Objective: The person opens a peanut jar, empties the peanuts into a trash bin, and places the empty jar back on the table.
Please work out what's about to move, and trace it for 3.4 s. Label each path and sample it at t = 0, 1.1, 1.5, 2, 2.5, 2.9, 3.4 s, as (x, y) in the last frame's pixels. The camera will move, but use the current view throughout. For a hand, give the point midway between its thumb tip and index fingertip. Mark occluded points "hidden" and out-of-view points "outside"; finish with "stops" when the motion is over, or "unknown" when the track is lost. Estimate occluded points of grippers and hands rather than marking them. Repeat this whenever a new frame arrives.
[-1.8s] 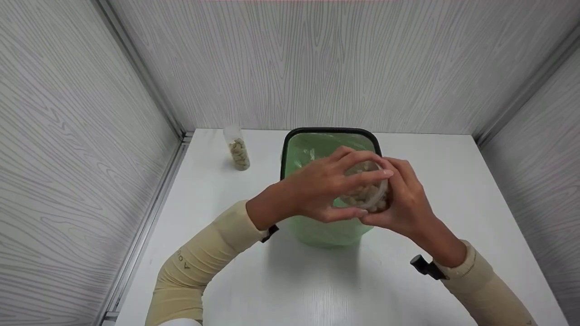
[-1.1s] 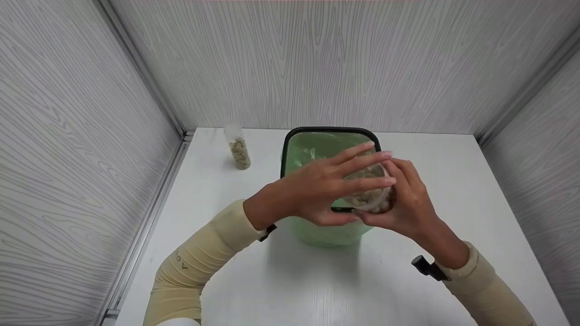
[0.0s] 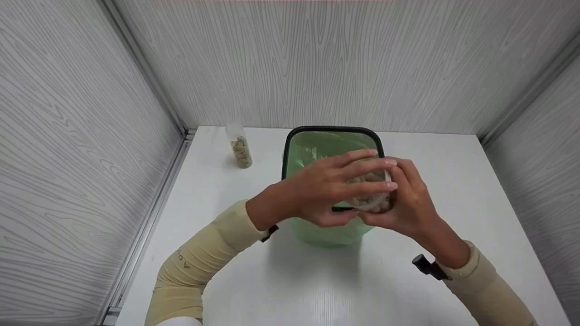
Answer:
left hand: (371, 194) (373, 190) (369, 193) (376, 193) (378, 190) (377, 186) (373, 178)

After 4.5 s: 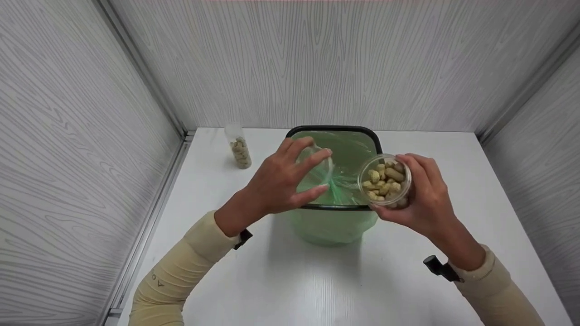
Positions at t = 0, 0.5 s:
clear round plastic jar: (386, 181) (400, 179)
clear round jar lid: (311, 169) (276, 167)
left hand: (324, 165) (288, 161)
right hand: (382, 176) (394, 174)

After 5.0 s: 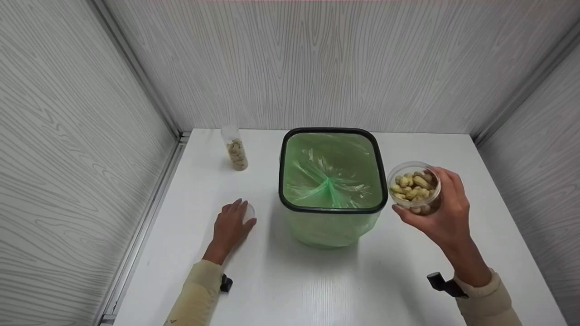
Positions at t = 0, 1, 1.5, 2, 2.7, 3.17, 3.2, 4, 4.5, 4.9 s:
clear round plastic jar: (414, 187) (411, 186) (411, 185) (411, 184) (412, 184) (411, 183) (411, 184) (404, 173) (401, 163) (398, 151)
left hand: (247, 206) (251, 194) (255, 188) (260, 181) (269, 176) (277, 176) (277, 176) (275, 174) stops
right hand: (408, 182) (405, 180) (405, 180) (405, 179) (405, 178) (405, 178) (405, 178) (398, 168) (396, 160) (395, 149)

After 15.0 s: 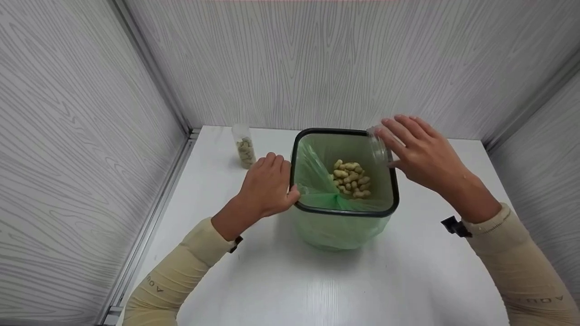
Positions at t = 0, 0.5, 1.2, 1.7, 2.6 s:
clear round plastic jar: (389, 145) (388, 145) (385, 141) (381, 141) (369, 147)
left hand: (284, 174) (286, 172) (299, 165) (308, 162) (317, 158)

